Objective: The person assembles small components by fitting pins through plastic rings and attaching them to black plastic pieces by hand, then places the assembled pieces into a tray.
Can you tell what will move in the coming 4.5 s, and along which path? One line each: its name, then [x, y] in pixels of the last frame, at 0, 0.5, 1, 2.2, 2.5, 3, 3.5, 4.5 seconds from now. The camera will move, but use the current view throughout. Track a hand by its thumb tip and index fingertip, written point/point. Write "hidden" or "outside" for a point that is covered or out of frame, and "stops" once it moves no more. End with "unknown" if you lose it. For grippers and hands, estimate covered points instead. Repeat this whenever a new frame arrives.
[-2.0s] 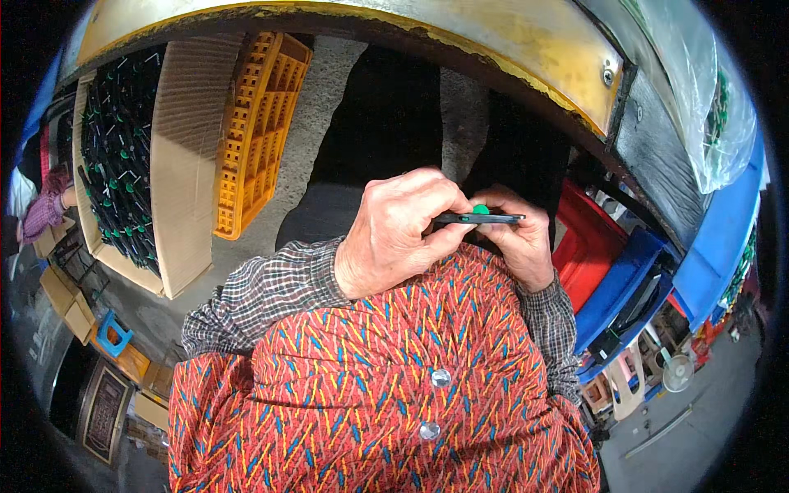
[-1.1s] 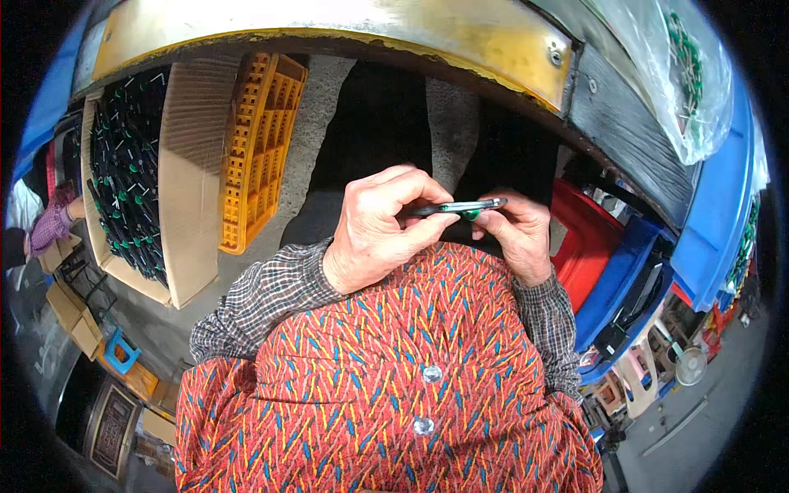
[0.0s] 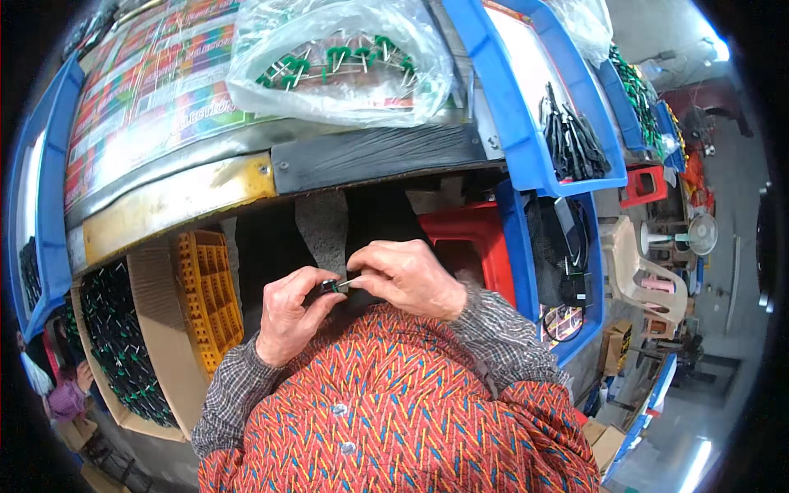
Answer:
black plastic compass leg with knob: [320, 290] [319, 281] [319, 282] [301, 281] [305, 283] [332, 284] [338, 279] [341, 279]
metal pin with green ring: [335, 286] [336, 280] [337, 280] [319, 281] [324, 284] [348, 286] [351, 279] [353, 279]
black plastic compass leg with disc hinge: hidden hidden [556, 145] [491, 186] [448, 218] [416, 243] [399, 255] [395, 262]
left hand: [339, 296]/[334, 281] [339, 291]/[334, 277] [339, 288]/[335, 276] [324, 289]/[323, 276] [330, 293]/[327, 278] [353, 297]/[348, 281] [355, 291]/[351, 275] [355, 291]/[353, 274]
right hand: [360, 282]/[362, 268] [571, 131]/[570, 127] [546, 141]/[565, 144] [493, 201]/[488, 191] [446, 231]/[439, 221] [411, 260]/[399, 248] [395, 269]/[386, 256] [389, 274]/[382, 262]

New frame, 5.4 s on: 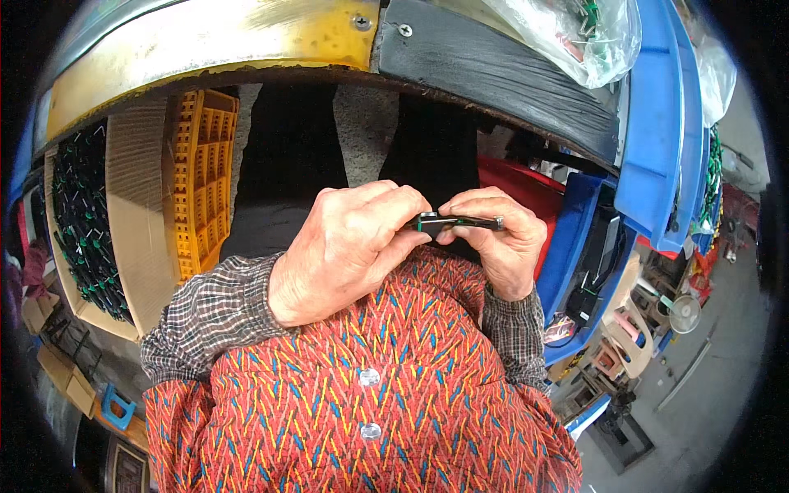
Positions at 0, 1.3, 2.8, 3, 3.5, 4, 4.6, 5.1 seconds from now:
black plastic compass leg with knob: [422, 218] hidden [391, 210] [382, 203] [389, 203] [367, 180] [358, 190] [362, 181]
metal pin with green ring: [420, 224] [426, 225] [416, 198] [410, 195] [412, 188] [399, 190] [398, 189] [403, 180]
black plastic compass leg with disc hinge: [462, 222] [438, 215] [440, 189] [434, 192] [430, 182] [436, 183] [432, 175] [435, 163]
left hand: [417, 242]/[426, 212] [393, 248]/[414, 225] [395, 213]/[403, 196] [393, 211]/[400, 191] [389, 202]/[400, 185] [392, 189]/[402, 173] [392, 174]/[416, 134] [397, 166]/[418, 117]
right hand: [459, 222]/[456, 210] [445, 223]/[436, 223] [429, 203]/[424, 198] [427, 195]/[420, 199] [430, 190]/[419, 202] [435, 191]/[423, 198] [437, 182]/[419, 194] [372, 228]/[442, 138]

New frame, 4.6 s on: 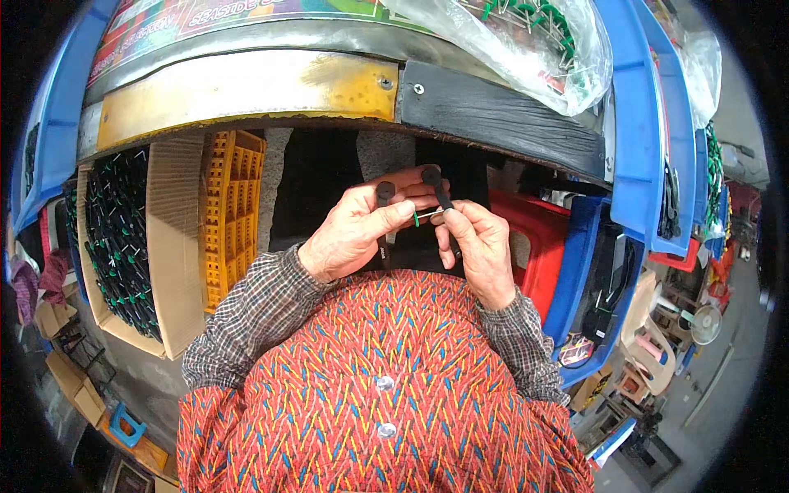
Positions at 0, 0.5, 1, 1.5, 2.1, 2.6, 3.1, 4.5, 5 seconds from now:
metal pin with green ring: [417, 218] [421, 211] [429, 210] [430, 211] [427, 205] [426, 207] [418, 215] hidden hidden
black plastic compass leg with disc hinge: [445, 206] [447, 195] [452, 187] [454, 190] [445, 184] [442, 184] [433, 189] [411, 207] [424, 210]
left hand: [412, 204]/[430, 171] [416, 197]/[431, 157] [428, 208]/[436, 149] [429, 206]/[442, 161] [428, 201]/[442, 159] [427, 199]/[438, 159] [426, 191]/[432, 168] [427, 205]/[413, 202] [428, 222]/[420, 178]
right hand: [450, 211]/[435, 223] [396, 254]/[452, 174] [404, 241]/[472, 162] [409, 238]/[467, 166] [394, 247]/[458, 168] [399, 244]/[446, 172] [396, 244]/[435, 184] [385, 252]/[414, 227] [400, 240]/[418, 221]

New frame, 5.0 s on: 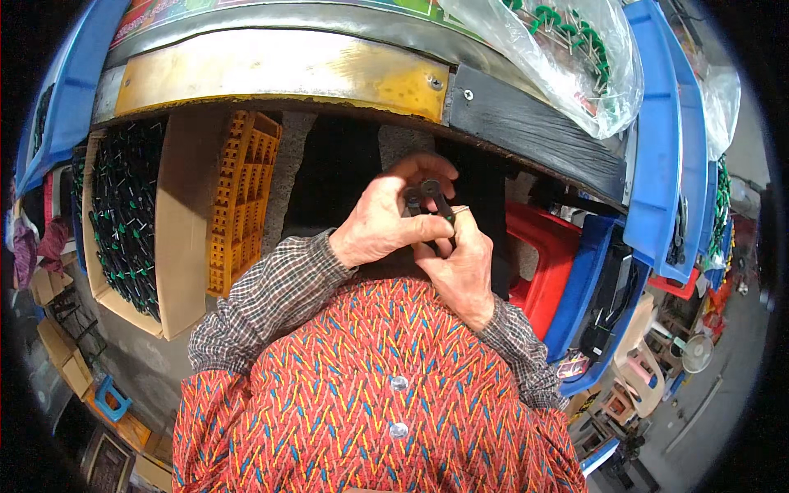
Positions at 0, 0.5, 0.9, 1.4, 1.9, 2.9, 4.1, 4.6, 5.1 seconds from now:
black plastic compass leg with knob: [414, 217] [410, 220] [403, 226] stops
black plastic compass leg with disc hinge: [446, 213] [438, 214] [436, 219] [434, 221] [434, 219] [433, 223] [425, 223] stops
left hand: [453, 225]/[447, 181] [415, 205]/[419, 191] [418, 203]/[423, 191] [417, 202]/[424, 194] [419, 193]/[426, 196] [421, 192]/[430, 199] [418, 191]/[428, 195] stops
right hand: [418, 241]/[438, 223] [435, 226]/[428, 235] [434, 230]/[425, 244] [433, 232]/[425, 247] [430, 228]/[422, 246] [417, 231]/[417, 220] [410, 228]/[411, 221] [408, 225]/[408, 222] [410, 217]/[405, 217]

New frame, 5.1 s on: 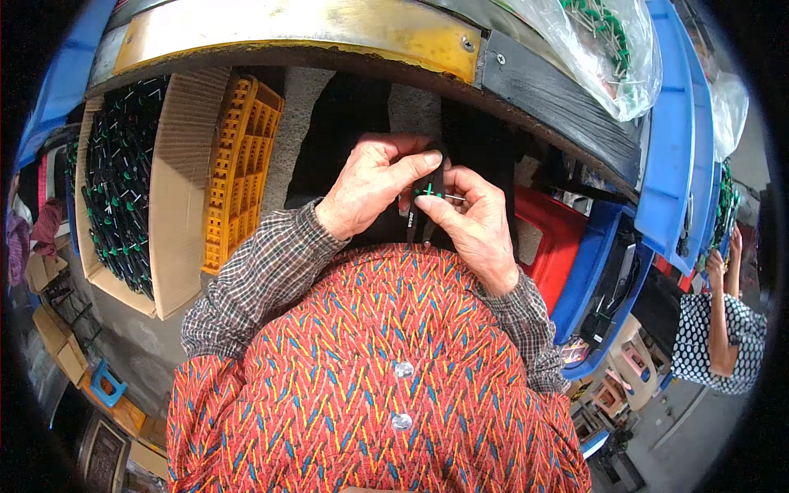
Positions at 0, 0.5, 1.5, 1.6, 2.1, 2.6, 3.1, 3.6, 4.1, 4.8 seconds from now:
black plastic compass leg with knob: [414, 195] [414, 194] [412, 195] [412, 195] [412, 194] [361, 197] [156, 207] [92, 191] hidden hidden
metal pin with green ring: [429, 191] [426, 190] [423, 191] [424, 190] [423, 190] [371, 188] [158, 202] [94, 186] hidden hidden
black plastic compass leg with disc hinge: [438, 192] [435, 193] [430, 194] [431, 193] [429, 193] [378, 196] [164, 202] [96, 183] hidden hidden
left hand: [434, 161]/[441, 163] [430, 161]/[439, 158] [426, 160]/[434, 155] [427, 159]/[436, 155] [426, 158]/[432, 160] [370, 155]/[377, 162] [143, 185]/[148, 178] [80, 169]/[85, 169] [95, 169]/[89, 166] [72, 180]/[70, 173]
right hand: [425, 188]/[419, 188] [420, 195]/[419, 187] [415, 206]/[415, 192] [418, 202]/[416, 191] [427, 197]/[423, 192] [442, 189]/[434, 188] [430, 184]/[425, 186] [425, 189]/[420, 189] [421, 191]/[418, 195] [412, 188]/[413, 195]

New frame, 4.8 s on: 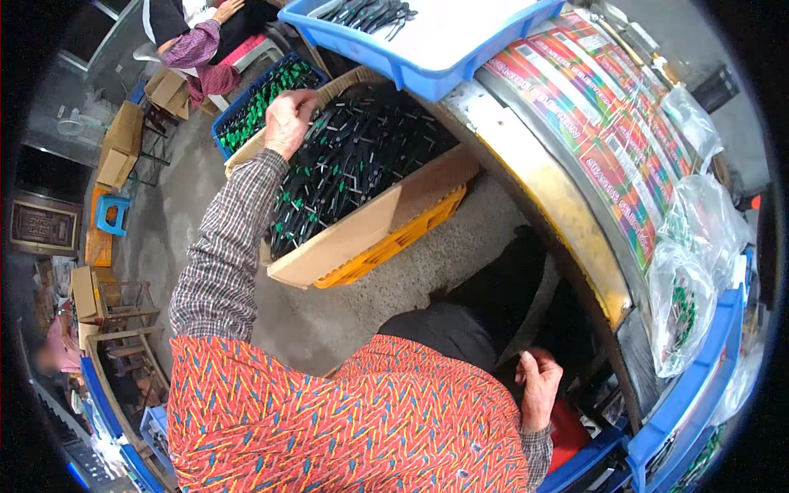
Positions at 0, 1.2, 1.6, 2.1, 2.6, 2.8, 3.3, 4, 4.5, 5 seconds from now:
black plastic compass leg with knob: hidden hidden hidden outside outside [488, 19] [569, 190] [576, 265] [576, 305] [573, 338]
metal pin with green ring: hidden hidden hidden hidden hidden hidden hidden hidden [674, 335] [584, 368]
left hand: [311, 102]/[313, 95] [375, 20]/[366, 14] [369, 18]/[368, 13] [386, 4]/[378, 1] outside [492, 27]/[494, 16] [571, 196]/[572, 187] [579, 266]/[575, 267] [580, 309]/[575, 309] [577, 347]/[577, 342]
right hand: [525, 354]/[520, 358] [521, 350]/[518, 348] [523, 350]/[518, 350] [528, 354]/[523, 358] [553, 358]/[555, 356] [587, 360]/[592, 355] [667, 328]/[674, 325] [663, 316]/[674, 308] [668, 340]/[679, 337] [579, 377]/[595, 365]

